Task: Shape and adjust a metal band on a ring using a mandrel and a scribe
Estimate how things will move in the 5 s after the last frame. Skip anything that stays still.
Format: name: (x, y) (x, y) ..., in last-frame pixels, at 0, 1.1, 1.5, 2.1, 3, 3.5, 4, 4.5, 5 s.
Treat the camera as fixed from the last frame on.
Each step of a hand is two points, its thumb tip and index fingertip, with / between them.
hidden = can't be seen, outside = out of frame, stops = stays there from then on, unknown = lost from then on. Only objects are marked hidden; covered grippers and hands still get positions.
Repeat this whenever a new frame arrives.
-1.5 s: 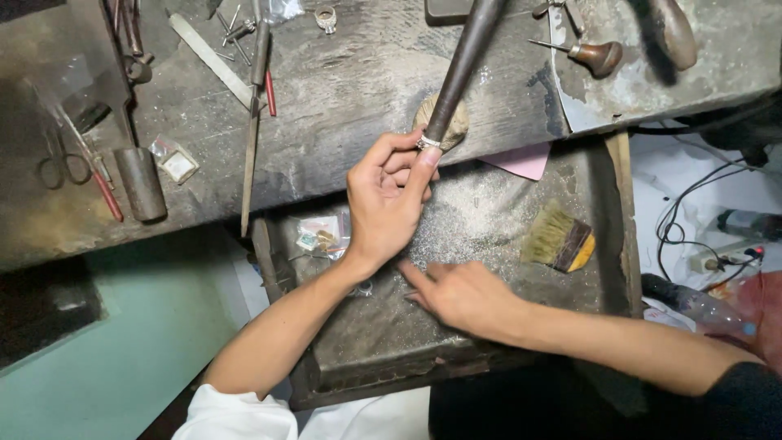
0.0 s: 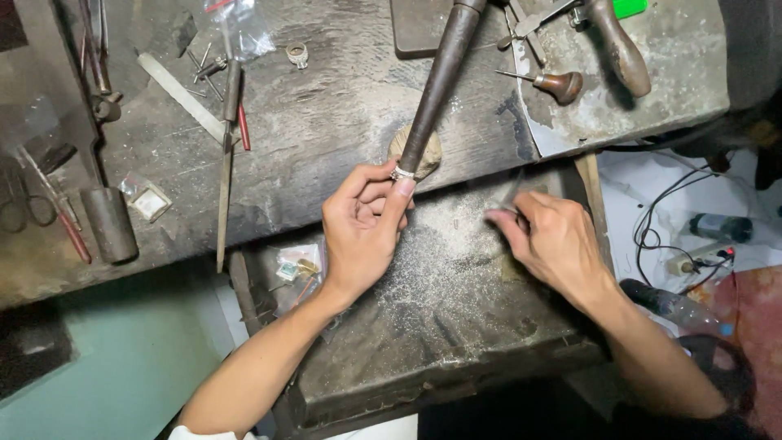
tapered steel ring mandrel: (440, 83) (448, 51) (450, 53) (448, 55) (447, 61) (447, 60) (449, 56) (445, 65) (443, 67)
red-handled needle file: (514, 213) (519, 44) (514, 122) (497, 116) (494, 119) (494, 120) (503, 126) (456, 183) (457, 187)
right hand: (496, 215)/(516, 222) (494, 64)/(467, 31) (506, 137)/(485, 108) (488, 137)/(468, 110) (487, 131)/(468, 123) (488, 134)/(467, 124) (490, 135)/(472, 126) (441, 187)/(420, 181) (444, 191)/(421, 182)

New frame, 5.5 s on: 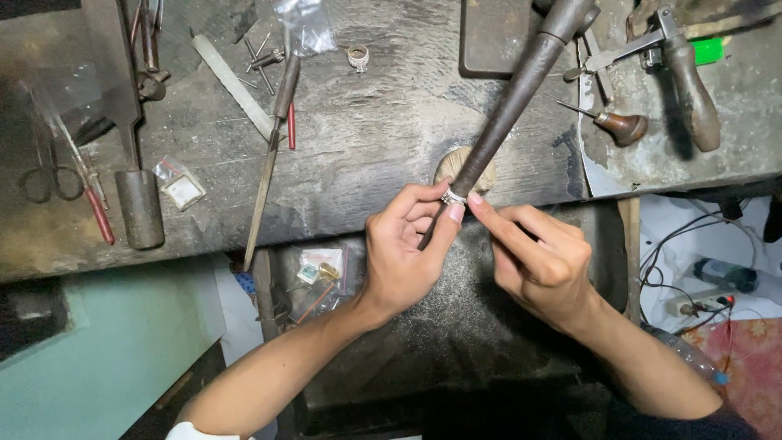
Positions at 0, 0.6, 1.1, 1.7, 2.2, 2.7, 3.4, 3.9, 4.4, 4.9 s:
scribe with bulbous wooden handle: (616, 125) (616, 125) (616, 125) (616, 125) (616, 125) (616, 125) (575, 189) (514, 236) (515, 237) (503, 230)
red-handled needle file: (513, 222) (508, 222) (505, 220) (505, 224) (506, 222) (567, 169) (580, 152) stops
left hand: (458, 209)/(454, 193) (457, 208)/(453, 192) (455, 208)/(452, 192) (454, 207)/(451, 191) (453, 206)/(450, 190) (458, 212)/(453, 193) (457, 213)/(451, 188) (456, 212)/(446, 177) (457, 213)/(447, 179) (458, 211)/(448, 190)
right hand: (495, 218)/(472, 210) (493, 219)/(468, 212) (492, 218)/(468, 214) (487, 215)/(463, 214) (496, 216)/(472, 210) (568, 185)/(538, 161) (583, 194)/(566, 139) (483, 219)/(466, 200) (481, 217)/(465, 203) (479, 220)/(479, 218)

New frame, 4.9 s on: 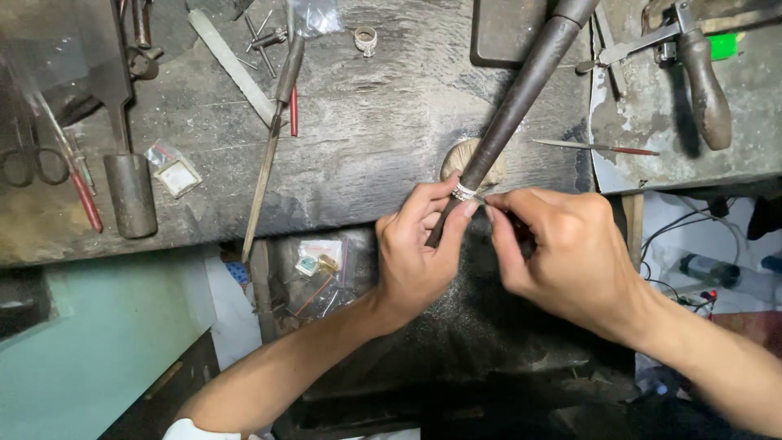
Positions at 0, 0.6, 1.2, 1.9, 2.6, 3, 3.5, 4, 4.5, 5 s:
tapered steel ring mandrel: (522, 95) (515, 102) (512, 106) (512, 106) (514, 104) (513, 103) (511, 105) (507, 108) stops
scribe with bulbous wooden handle: (516, 225) (486, 203) (482, 193) (550, 202) (522, 236) (520, 233) (491, 213) (481, 201) (481, 201) (498, 217)
right hand: (492, 215)/(492, 212) (499, 224)/(517, 230) (505, 216)/(517, 217) (518, 199)/(517, 196) (496, 222)/(478, 197) (493, 219)/(474, 193) (491, 216)/(503, 234) (502, 220)/(509, 229) (506, 220)/(514, 236) (498, 216)/(514, 238)

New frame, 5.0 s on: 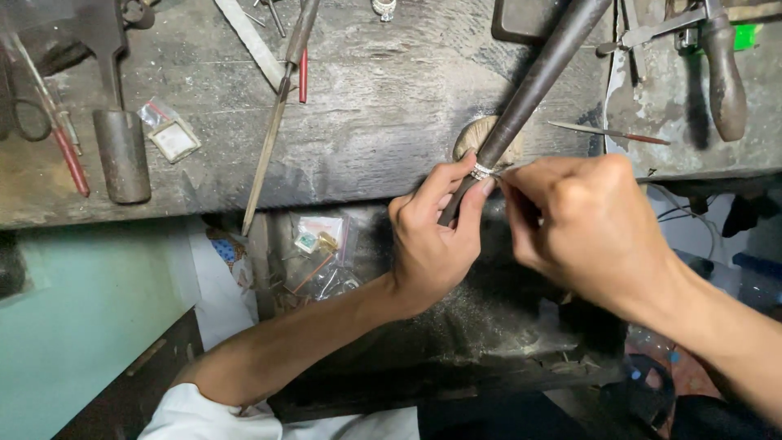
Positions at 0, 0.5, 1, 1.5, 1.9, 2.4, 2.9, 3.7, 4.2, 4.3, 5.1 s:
scribe with bulbous wooden handle: (518, 196) (537, 200) (559, 211) (544, 211) (529, 198) (559, 199) (546, 195) (552, 218) (549, 211) (548, 210) (543, 208)
left hand: (485, 184)/(475, 165) (490, 186)/(477, 163) (490, 186)/(482, 164) (489, 184)/(482, 162) (490, 186)/(482, 163) (487, 184)/(481, 162) (488, 184)/(484, 162) (495, 182)/(483, 162) (490, 186)/(477, 158) (490, 185)/(473, 149) (493, 182)/(481, 169)
right hand: (517, 195)/(533, 217) (520, 196)/(518, 188) (536, 199)/(530, 167) (527, 205)/(502, 172) (528, 203)/(497, 167) (521, 182)/(524, 169) (513, 183)/(513, 166) (518, 192)/(505, 175) stops

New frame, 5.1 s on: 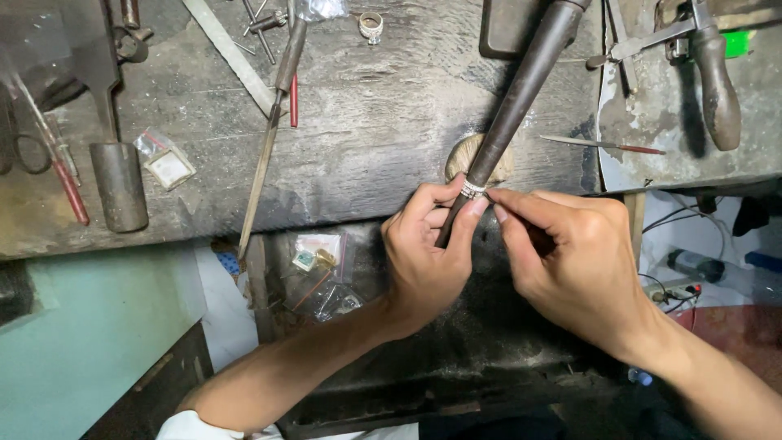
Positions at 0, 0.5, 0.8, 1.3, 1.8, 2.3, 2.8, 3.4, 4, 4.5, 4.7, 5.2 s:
scribe with bulbous wooden handle: (530, 230) (527, 230) (526, 227) (519, 225) (524, 219) (509, 223) (498, 211) (522, 224) (497, 203) (520, 226) (509, 216) (526, 210)
right hand: (502, 212)/(488, 194) (504, 215)/(487, 194) (502, 213)/(495, 206) (498, 218)/(507, 228) (505, 212)/(527, 232) (506, 221)/(535, 247) (503, 220)/(521, 236) (502, 218)/(526, 238) (503, 218)/(524, 237) (504, 218)/(522, 234) (505, 216)/(519, 225) (510, 205)/(505, 204)

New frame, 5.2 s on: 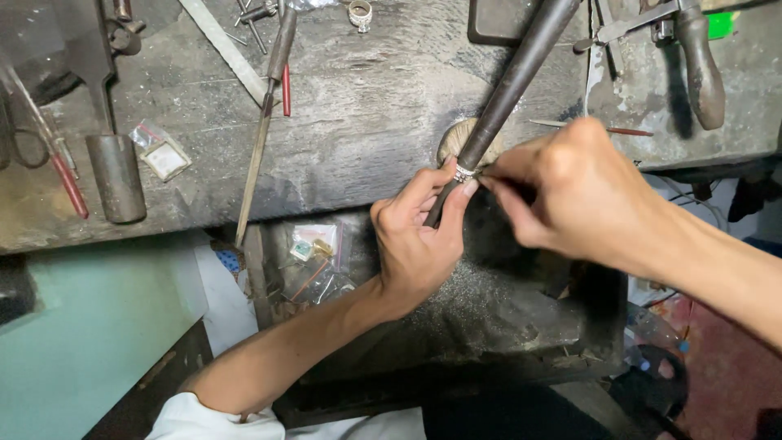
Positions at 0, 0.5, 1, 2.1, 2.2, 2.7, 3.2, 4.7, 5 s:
tapered steel ring mandrel: (511, 88) (523, 75) (521, 75) (525, 78) (524, 78) (525, 80) (519, 83) stops
scribe with bulbous wooden handle: (517, 189) (535, 199) (538, 223) (522, 215) (521, 215) (506, 208) (506, 205) (484, 181) (510, 195)
right hand: (501, 186)/(496, 184) (510, 191)/(516, 196) (504, 209)/(494, 175) (495, 200)/(474, 174) (492, 200)/(471, 175) (486, 199)/(502, 210) (490, 199)/(514, 215) (500, 198)/(518, 218) (494, 191)/(504, 203)

